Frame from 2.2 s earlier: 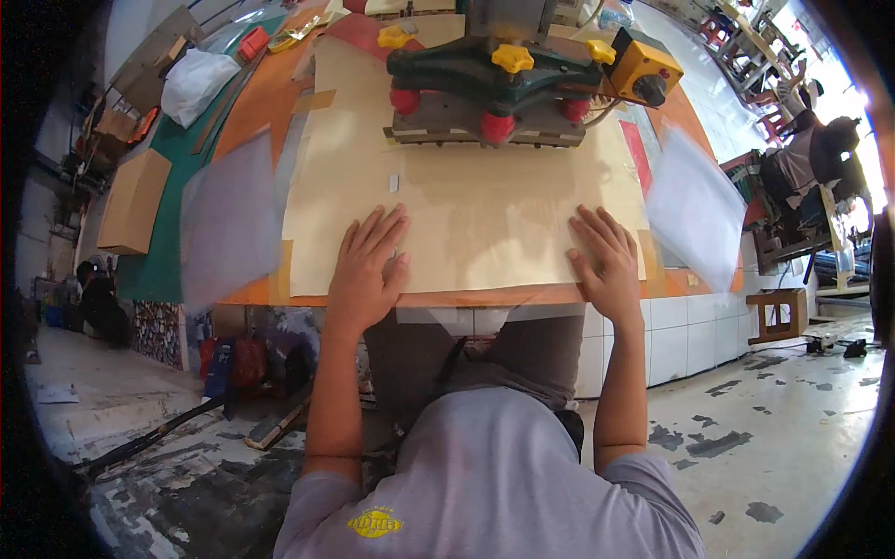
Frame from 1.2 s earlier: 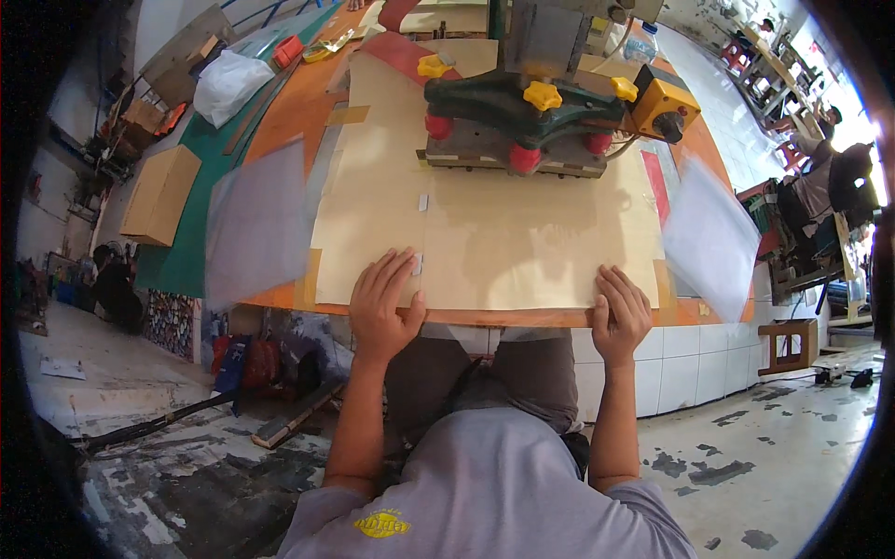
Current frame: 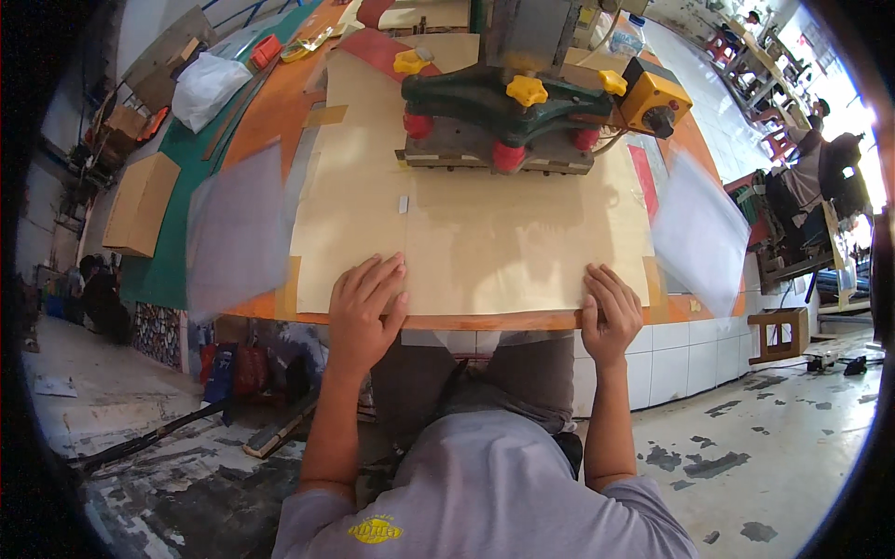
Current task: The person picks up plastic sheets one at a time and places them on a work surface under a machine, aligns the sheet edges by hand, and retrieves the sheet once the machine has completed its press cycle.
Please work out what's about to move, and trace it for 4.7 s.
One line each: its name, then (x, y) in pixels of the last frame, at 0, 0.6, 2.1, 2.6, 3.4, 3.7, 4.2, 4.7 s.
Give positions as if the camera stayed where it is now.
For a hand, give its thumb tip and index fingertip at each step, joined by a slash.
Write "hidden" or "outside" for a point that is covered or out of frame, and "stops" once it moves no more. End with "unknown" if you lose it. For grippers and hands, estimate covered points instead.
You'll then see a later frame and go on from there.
left hand: (398, 290)/(398, 266) (403, 223)/(402, 205) (405, 171)/(400, 154) (409, 172)/(408, 160) (407, 175)/(388, 154) (406, 179)/(403, 159) (420, 193)/(407, 173) (468, 230)/(464, 179)
right hand: (591, 291)/(590, 276) (593, 264)/(598, 243) (576, 188)/(573, 169) (572, 186)/(571, 172) (576, 186)/(571, 183) (584, 186)/(576, 184) (600, 182)/(603, 178) (524, 223)/(522, 179)

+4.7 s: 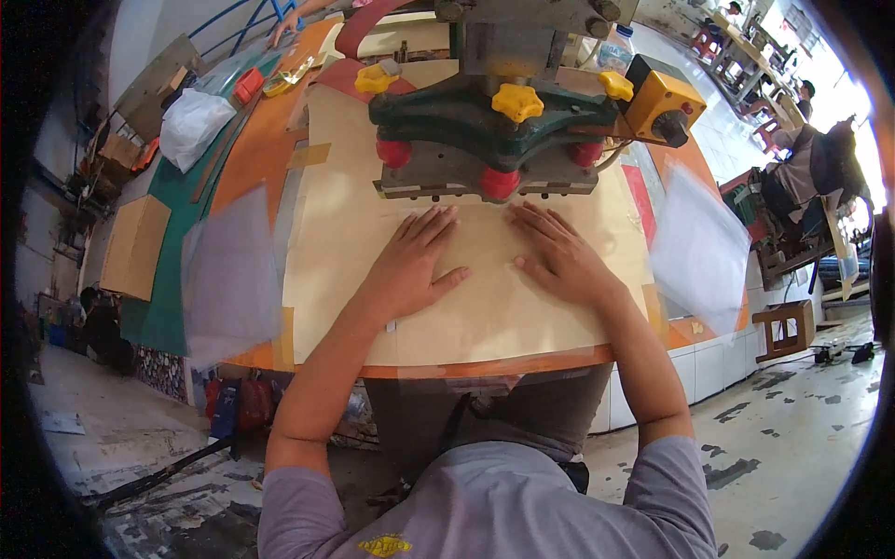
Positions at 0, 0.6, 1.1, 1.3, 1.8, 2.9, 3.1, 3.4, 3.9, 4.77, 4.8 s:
left hand: (461, 268)/(453, 215) (447, 267)/(438, 225) (468, 337)/(460, 293) (468, 325)/(458, 279) (468, 308)/(456, 262) (382, 332)/(374, 295) (380, 332)/(369, 300) (379, 334)/(372, 307) (373, 341)/(374, 324) stops
right hand: (518, 258)/(513, 212) (567, 228)/(569, 211) (560, 305)/(568, 263) (560, 294)/(568, 253) (559, 278)/(564, 237) (593, 286)/(590, 266) (594, 283)/(588, 268) (593, 282)/(588, 269) (593, 310)/(592, 296) (563, 339)/(581, 305) (557, 344)/(575, 305)

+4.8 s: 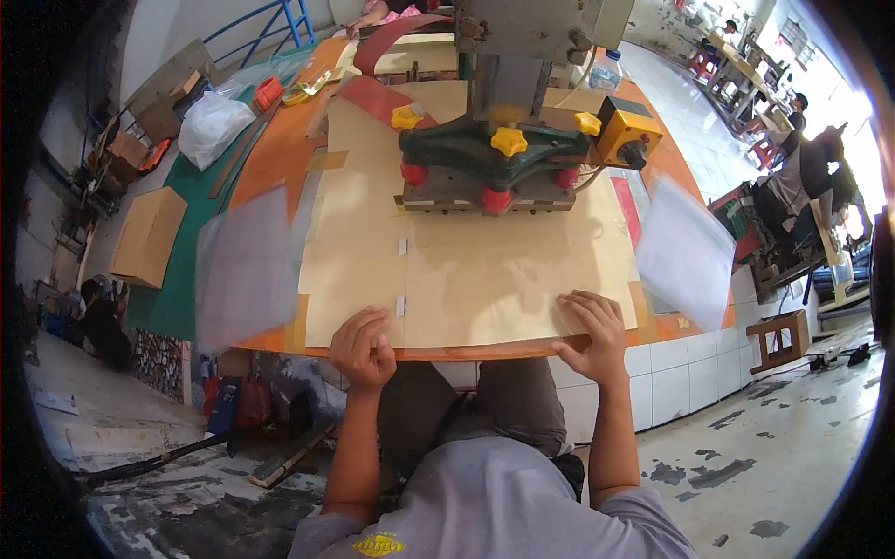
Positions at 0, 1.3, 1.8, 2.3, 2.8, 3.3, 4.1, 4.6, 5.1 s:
clear plastic sheet: (491, 279) (494, 276) (510, 334) (508, 346) (506, 346) (507, 346) (509, 375) (505, 339) (527, 282)
left hand: (381, 326)/(383, 319) (381, 327)/(384, 321) (414, 322)/(406, 303) (471, 319)/(474, 287) (471, 323)/(479, 285) (474, 321)/(484, 276) (475, 382)/(482, 355) (472, 342)/(470, 289) (436, 259)/(438, 263)
right hand: (551, 335)/(567, 300) (551, 329)/(536, 308) (577, 397)/(565, 386) unknown

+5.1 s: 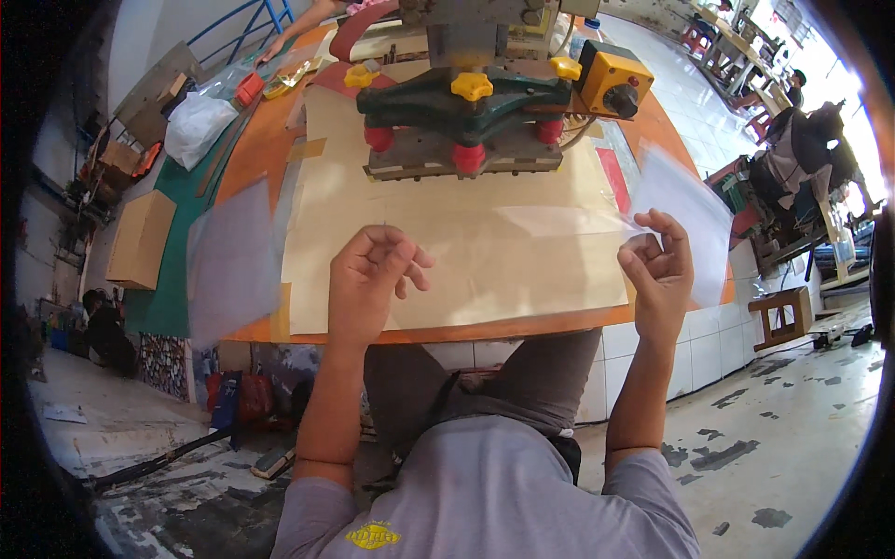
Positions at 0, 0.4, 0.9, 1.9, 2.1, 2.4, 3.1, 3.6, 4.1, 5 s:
clear plastic sheet: (503, 259) (504, 243) (504, 239) (506, 243) (506, 244) (522, 233) (683, 210) (673, 223) stops
left hand: (405, 238)/(408, 242) (381, 218)/(391, 225) (382, 224)/(392, 222) (383, 218)/(387, 184) (380, 221)/(386, 187) (392, 225)/(392, 194) (319, 288)/(303, 260) (300, 299)/(287, 278) (259, 279)/(237, 263) (257, 276)/(242, 261)
right hand: (618, 250)/(646, 209) (623, 236)/(649, 200) (626, 233)/(635, 225) (622, 248)/(627, 230) (620, 251)/(624, 233) (613, 261)/(624, 228) (743, 196)/(753, 181) (667, 229)/(683, 208) (627, 273)/(642, 250) (581, 319)/(583, 294)

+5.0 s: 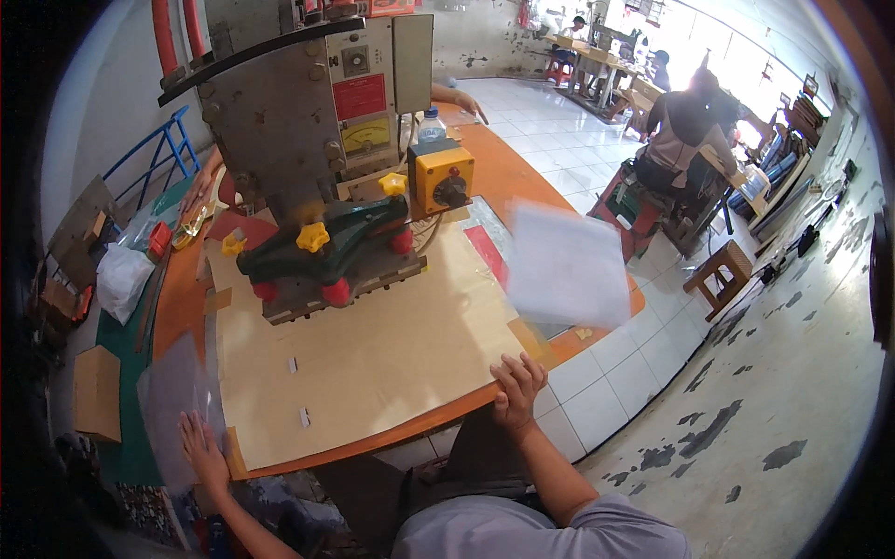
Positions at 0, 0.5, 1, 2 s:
left hand: (207, 422)/(191, 410) (186, 431)/(190, 420) (179, 435)/(184, 430) (145, 437)/(145, 431)

